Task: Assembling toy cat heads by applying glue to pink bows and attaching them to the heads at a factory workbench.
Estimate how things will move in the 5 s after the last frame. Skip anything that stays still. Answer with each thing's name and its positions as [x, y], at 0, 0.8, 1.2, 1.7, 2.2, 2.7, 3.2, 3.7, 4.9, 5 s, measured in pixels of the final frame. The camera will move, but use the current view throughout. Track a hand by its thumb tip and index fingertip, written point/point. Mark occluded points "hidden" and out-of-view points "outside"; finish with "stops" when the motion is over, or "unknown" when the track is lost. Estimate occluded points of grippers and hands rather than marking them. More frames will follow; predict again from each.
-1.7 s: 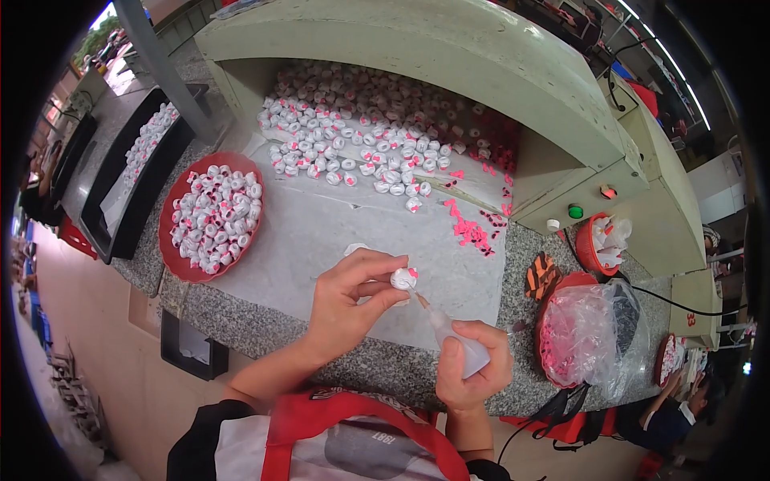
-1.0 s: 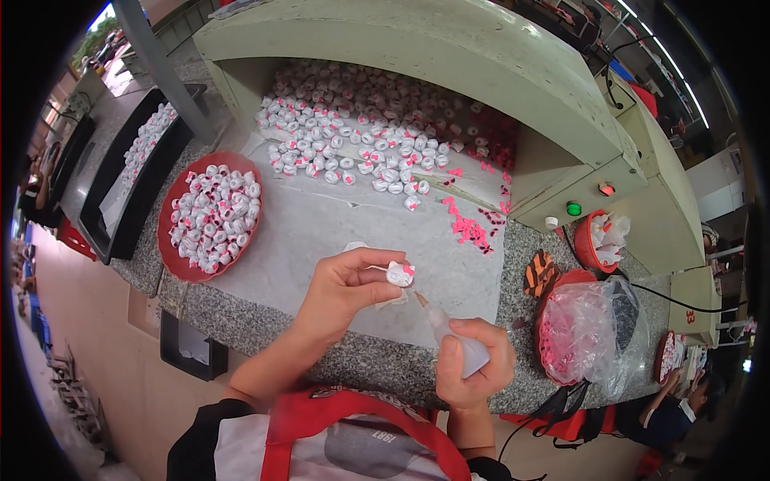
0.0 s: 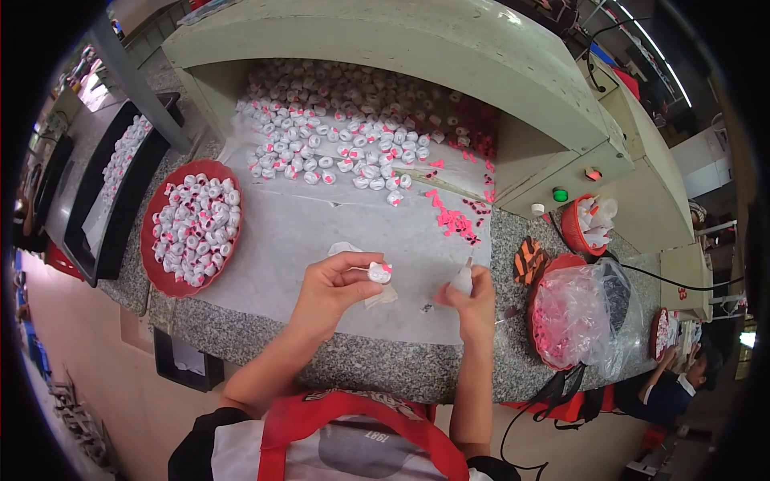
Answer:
translucent glue squeeze bottle: [461, 283] [447, 301] [443, 305] [438, 303] [439, 320] [381, 282] [439, 297] [476, 341] [458, 345] [456, 344]
white toy cat head: [380, 273] [400, 281] [403, 282] [396, 281] [394, 311] [240, 231] hidden hidden hidden hidden
white toy cat head: [328, 177] [328, 177] [328, 177] [328, 177] [328, 177] [328, 177] [362, 220] [407, 277] [400, 282] [400, 282]
left hand: [377, 288]/[379, 257] [394, 293]/[400, 266] [395, 292]/[404, 271] [389, 291]/[396, 269] [382, 320]/[389, 298] [244, 247]/[242, 228] [325, 188]/[329, 180] [403, 290]/[406, 251] [391, 291]/[397, 265] [392, 293]/[397, 265]
right hand: [453, 278]/[461, 265] [412, 294]/[418, 286] [408, 293]/[417, 284] [400, 293]/[407, 283] [394, 319]/[405, 299] [349, 280]/[357, 276] [416, 299]/[435, 276] [464, 336]/[484, 314] [442, 335]/[458, 323] [440, 333]/[457, 321]

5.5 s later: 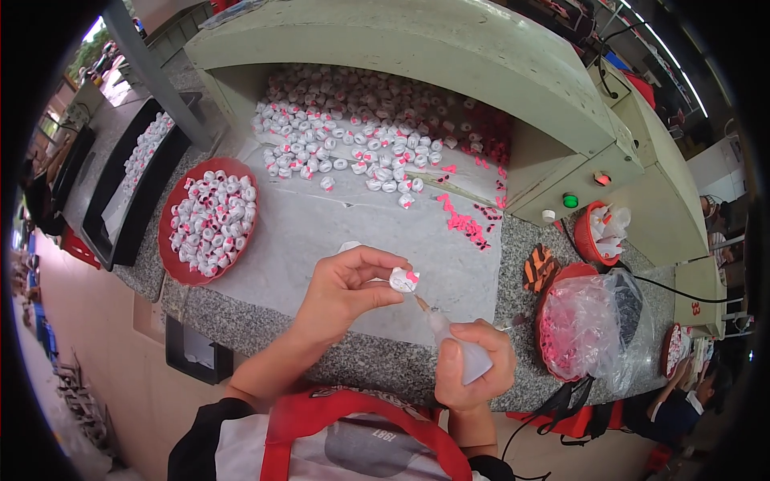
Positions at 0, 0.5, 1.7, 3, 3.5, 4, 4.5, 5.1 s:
translucent glue squeeze bottle: [462, 350] [461, 343] [457, 308] [454, 342] [452, 315] [461, 319] [442, 308] [402, 295]
white toy cat head: [404, 279] [402, 278] [404, 290] [419, 304] [415, 289] [424, 306] [400, 298] hidden
left hand: [397, 299]/[399, 264] [397, 297]/[399, 263] [397, 299]/[404, 277] [406, 316]/[415, 288] [407, 295]/[413, 277] [410, 307]/[414, 291] [389, 308]/[396, 290] [302, 188]/[296, 176]
right hand: [444, 338]/[464, 325] [447, 332]/[462, 317] [422, 300]/[430, 295] [423, 318]/[431, 315] [419, 302]/[428, 291] [418, 313]/[433, 299] [400, 309]/[414, 292] [376, 293]/[389, 279]

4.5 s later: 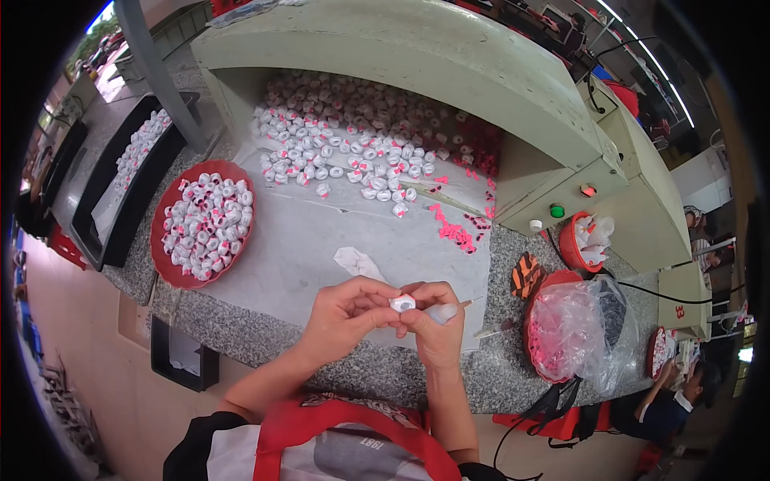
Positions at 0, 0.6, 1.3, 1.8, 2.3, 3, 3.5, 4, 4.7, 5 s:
translucent glue squeeze bottle: [440, 313] [399, 301] [477, 351] [463, 351] [463, 351] [459, 354] [461, 355] [486, 253] [450, 310] [444, 317]
white toy cat head: [322, 190] [322, 190] [407, 287] [403, 288] [401, 286] [399, 286] [400, 286] [389, 284] [399, 283] [400, 289]
left hand: [390, 313]/[397, 295] [300, 194]/[295, 182] [402, 301]/[399, 270] [400, 303]/[398, 273] [399, 301]/[399, 272] [394, 305]/[391, 271] [395, 304]/[395, 272] [387, 299]/[387, 274] [393, 298]/[398, 270] [390, 298]/[401, 274]
right hand: [400, 313]/[413, 297] [373, 299]/[386, 285] [465, 344]/[483, 323] [447, 346]/[462, 331] [446, 344]/[460, 332] [442, 347]/[456, 334] [446, 345]/[457, 330] [473, 257]/[485, 251] [412, 298]/[420, 291] [407, 302]/[418, 290]

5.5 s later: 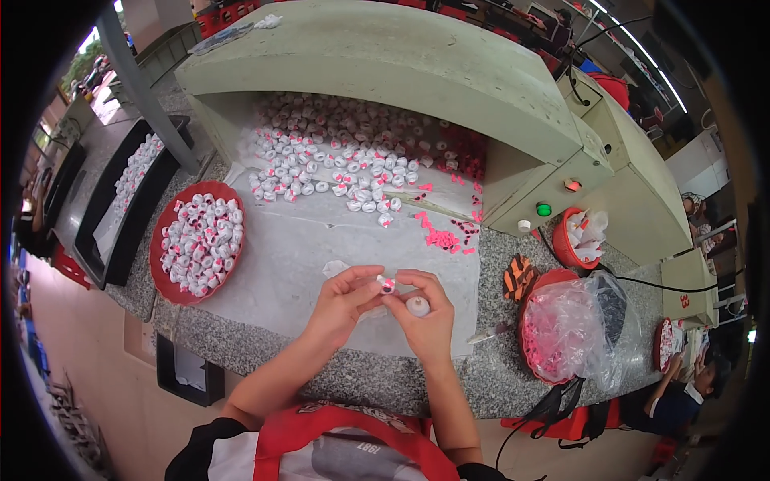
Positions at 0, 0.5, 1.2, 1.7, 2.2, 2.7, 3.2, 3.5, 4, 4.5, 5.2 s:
translucent glue squeeze bottle: [417, 305] [424, 320] [384, 308] [424, 308] [437, 349] [432, 347] [433, 350] [434, 355] [439, 357] [466, 275] [439, 320]
white toy cat head: [386, 284] [383, 313] hidden hidden hidden hidden hidden hidden hidden hidden hidden
white toy cat head: hidden hidden hidden [356, 255] [378, 285] [379, 287] [378, 290] [377, 289] [376, 290] [367, 285] [392, 288]
left hand: [378, 286]/[382, 272] [375, 323]/[377, 303] [259, 210]/[251, 197] [339, 255]/[351, 233] [376, 301]/[370, 271] [374, 300]/[371, 273] [374, 305]/[372, 275] [372, 306]/[370, 276] [369, 308]/[369, 274] [361, 299]/[360, 272] [387, 302]/[390, 275]
right hand: [389, 298]/[398, 282] [389, 322]/[394, 308] [351, 306]/[356, 302] [400, 308]/[423, 283] [422, 343]/[441, 325] [415, 337]/[433, 324] [416, 339]/[434, 327] [417, 345]/[435, 331] [423, 346]/[442, 335] [453, 273]/[460, 267] [405, 307]/[408, 300]

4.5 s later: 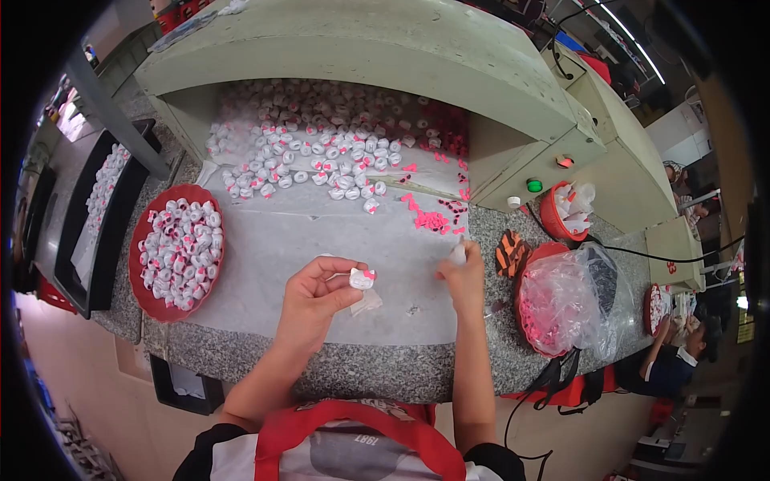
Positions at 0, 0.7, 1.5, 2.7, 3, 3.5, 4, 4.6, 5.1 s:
translucent glue squeeze bottle: [457, 256] [439, 308] [434, 309] [432, 307] [387, 297] [383, 299] [426, 291] [447, 292] [460, 318]
white toy cat head: [362, 279] [388, 279] [391, 294] [390, 303] [344, 291] hidden hidden hidden hidden
white toy cat head: hidden hidden hidden hidden hidden hidden [332, 214] [356, 241] [373, 287]
left hand: [357, 294]/[353, 266] [384, 294]/[384, 266] [382, 303]/[387, 284] [379, 315]/[377, 295] [340, 303]/[340, 284] [241, 202]/[239, 194] [303, 238]/[303, 222] [346, 242]/[353, 227] [357, 293]/[369, 271]
right hand: [444, 255]/[451, 248] [403, 298]/[406, 290] [397, 305]/[403, 291] [395, 309]/[400, 293] [351, 296]/[356, 286] [351, 296]/[356, 287] [408, 294]/[422, 265] [430, 298]/[449, 272] [451, 316]/[464, 293]

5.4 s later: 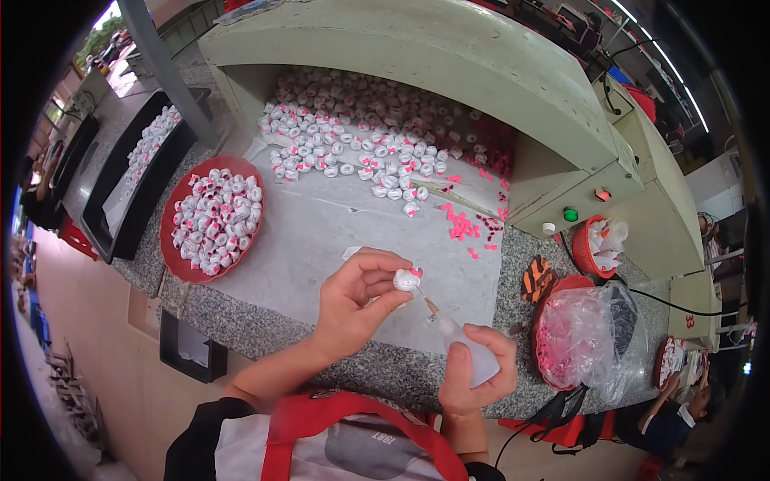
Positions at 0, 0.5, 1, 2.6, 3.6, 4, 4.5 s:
translucent glue squeeze bottle: [470, 354] [459, 350] [461, 349] [482, 252] [444, 280] [447, 290] [440, 288]
white toy cat head: [407, 280] [410, 283] [408, 282] [397, 285] [380, 267] [398, 273] [403, 274]
left hand: [403, 296]/[401, 267] [404, 297]/[405, 266] [402, 295]/[406, 266] [394, 302]/[396, 271] [384, 282]/[387, 252] [396, 283]/[400, 254] [397, 285]/[403, 256]
right hand: [454, 345]/[472, 325] [444, 337]/[460, 325] [444, 336]/[460, 326] [475, 261]/[483, 254] [437, 282]/[439, 275] [444, 294]/[443, 290] [442, 297]/[443, 290]

